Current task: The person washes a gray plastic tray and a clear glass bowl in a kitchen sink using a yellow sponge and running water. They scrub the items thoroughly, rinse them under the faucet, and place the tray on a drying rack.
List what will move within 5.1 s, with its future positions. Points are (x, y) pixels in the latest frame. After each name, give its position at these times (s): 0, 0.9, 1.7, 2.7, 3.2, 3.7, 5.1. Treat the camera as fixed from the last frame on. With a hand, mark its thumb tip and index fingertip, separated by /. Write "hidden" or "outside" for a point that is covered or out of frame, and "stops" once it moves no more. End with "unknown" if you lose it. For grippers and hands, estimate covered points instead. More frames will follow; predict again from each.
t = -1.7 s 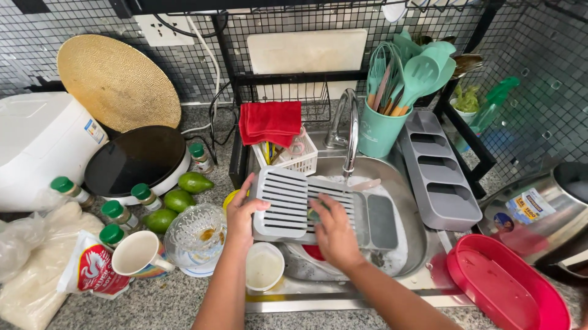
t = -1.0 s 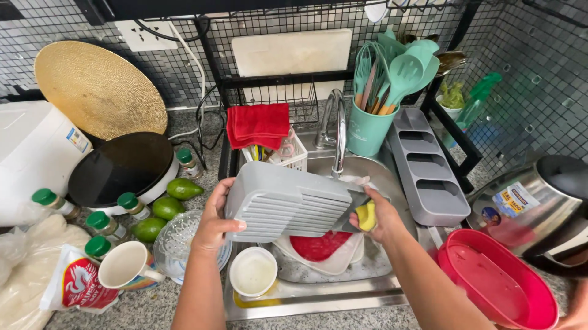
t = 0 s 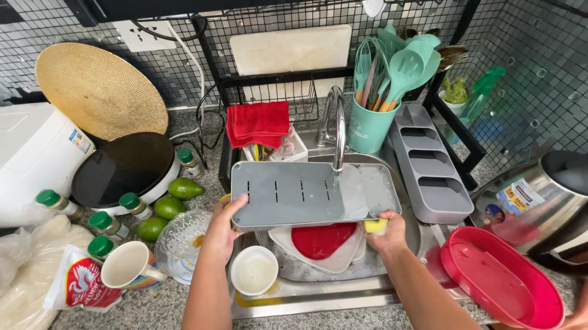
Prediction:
gray slotted plastic knife tray: (315, 194) (318, 207) (323, 219) (323, 215) (323, 214) (321, 214) (322, 221)
yellow and green sponge: (375, 225) (356, 193) (286, 226) (273, 212) (273, 204) (298, 234) hidden
left hand: (237, 197)/(235, 194) (264, 205)/(255, 195) (272, 216)/(259, 199) (267, 221)/(260, 195) (262, 209)/(263, 189) (267, 204)/(259, 195) (268, 216)/(260, 193)
right hand: (383, 213)/(376, 208) (347, 194)/(357, 188) (288, 238)/(291, 206) (287, 223)/(270, 205) (283, 215)/(272, 206) (308, 248)/(295, 241) (277, 184)/(280, 179)

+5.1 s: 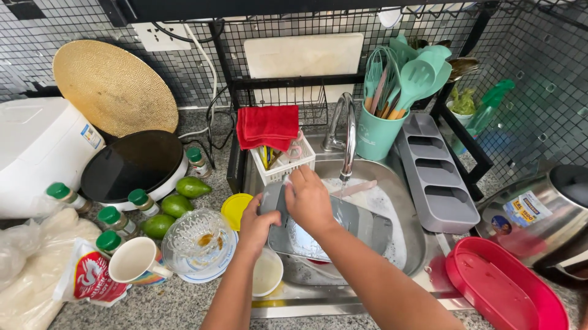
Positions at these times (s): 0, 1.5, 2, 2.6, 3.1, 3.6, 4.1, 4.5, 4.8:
gray slotted plastic knife tray: (331, 225) (330, 220) (325, 223) (329, 223) (328, 222) (331, 226) (319, 225) (308, 220) (303, 210)
yellow and green sponge: hidden (329, 251) (276, 239) (333, 255) (315, 251) (284, 243) (375, 231) (365, 236) (357, 231)
left hand: (277, 217)/(270, 194) (277, 201)/(264, 192) (273, 203)/(260, 193) (275, 203)/(262, 196) (272, 202)/(259, 195) (273, 202)/(262, 196) (262, 198)/(253, 192) (245, 188)/(237, 183) (236, 179)/(224, 180)
right hand: (289, 186)/(292, 180) (338, 254)/(333, 252) (286, 246)/(285, 241) (340, 258)/(336, 252) (321, 253)/(321, 248) (285, 249)/(284, 242) (373, 224)/(373, 220) (354, 225)/(356, 227) (348, 220)/(347, 220)

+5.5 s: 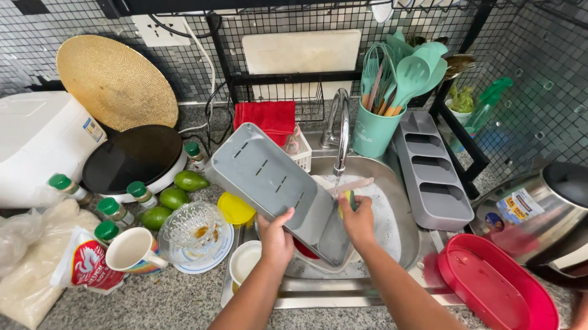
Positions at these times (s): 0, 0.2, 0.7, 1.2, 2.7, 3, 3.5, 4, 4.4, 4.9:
gray slotted plastic knife tray: (287, 193) (290, 194) (283, 190) (289, 193) (275, 189) (275, 191) (285, 192) stops
yellow and green sponge: (346, 204) (303, 225) (302, 217) (295, 222) (342, 202) (335, 190) (309, 207) (294, 212) (300, 217) (341, 224)
left hand: (292, 213)/(269, 196) (292, 213)/(273, 199) (283, 214)/(270, 199) (287, 216)/(277, 204) (279, 217)/(267, 196) (278, 217)/(267, 198) (289, 220)/(281, 199) (295, 224)/(280, 208) (296, 225)/(280, 210) (295, 222)/(279, 202)
right hand: (337, 198)/(347, 199) (311, 229)/(315, 212) (309, 227)/(305, 214) (307, 234)/(297, 223) (349, 209)/(349, 197) (336, 197)/(338, 188) (309, 211)/(307, 200) (304, 220)/(295, 213) (307, 228)/(300, 214) (344, 220)/(345, 213)

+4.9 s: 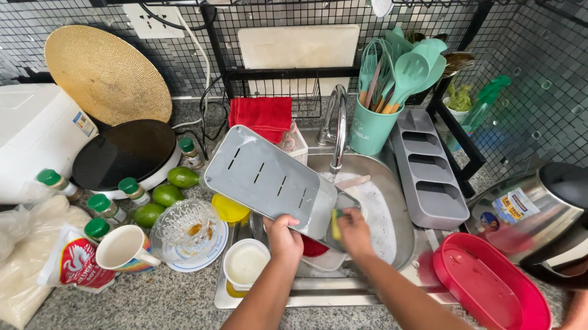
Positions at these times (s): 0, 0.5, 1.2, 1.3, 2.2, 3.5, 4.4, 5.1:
gray slotted plastic knife tray: (285, 189) (276, 179) (277, 189) (279, 190) (266, 186) (173, 165) (269, 191) (263, 183)
yellow and green sponge: (338, 223) (342, 213) (337, 221) (343, 215) (331, 191) (249, 212) (240, 209) (240, 209)
left hand: (292, 221)/(275, 201) (284, 214)/(265, 191) (286, 220)/(267, 203) (290, 221)/(269, 202) (282, 219)/(259, 201) (186, 188)/(168, 174) (267, 210)/(253, 199) (260, 206)/(246, 198)
right hand: (341, 219)/(343, 212) (341, 213)/(348, 203) (336, 222)/(339, 210) (349, 203)/(346, 199) (333, 172)/(333, 178) (235, 230)/(254, 203) (346, 204)/(341, 211) (339, 183)/(335, 179)

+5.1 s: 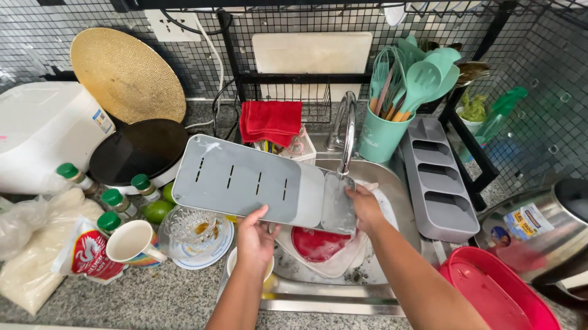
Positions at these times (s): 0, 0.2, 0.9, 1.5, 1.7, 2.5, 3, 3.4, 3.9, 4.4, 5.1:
gray slotted plastic knife tray: (268, 186) (270, 184) (307, 197) (307, 186) (316, 190) (344, 186) (367, 181) (371, 188) (367, 198) (365, 187) (350, 186)
left hand: (264, 209)/(251, 200) (272, 208)/(266, 194) (307, 223)/(289, 203) (312, 206)/(293, 196) (316, 209)/(299, 200) (335, 214)/(342, 231) (347, 216)/(340, 196) (328, 204)/(309, 186) (340, 200)/(332, 180) (339, 206)/(314, 186) (321, 222)/(280, 181)
right hand: (346, 190)/(342, 186) (340, 188)/(343, 183) (363, 205)/(386, 198) (361, 206)/(354, 225) (365, 204)/(351, 217) (398, 179)/(387, 179) (413, 170)/(407, 171) (416, 171)/(409, 179) (413, 179)/(405, 178) (419, 176)/(410, 173) (401, 180)/(393, 181)

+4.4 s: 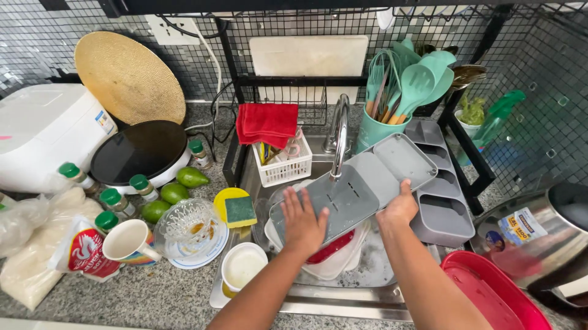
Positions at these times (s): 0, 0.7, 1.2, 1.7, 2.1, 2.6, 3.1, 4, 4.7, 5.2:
gray slotted plastic knife tray: (354, 190) (336, 190) (331, 195) (331, 190) (319, 196) (318, 190) (354, 185) (389, 175) (383, 172) (352, 183)
left hand: (325, 210)/(300, 189) (304, 228)/(262, 185) (296, 214)/(263, 174) (281, 225)/(271, 193) (265, 214)/(257, 183) (258, 204)/(261, 184) (281, 210)/(284, 182) (305, 197)/(313, 205) (293, 200)/(316, 204) (280, 194)/(274, 194)
right hand: (408, 179)/(399, 175) (390, 183)/(384, 184) (384, 170)/(377, 173) (360, 171)/(364, 173) (344, 175)/(345, 176) (341, 192)/(349, 198) (358, 194)/(353, 187) (389, 187)/(392, 178) (392, 193)/(388, 182) (359, 193)/(358, 185)

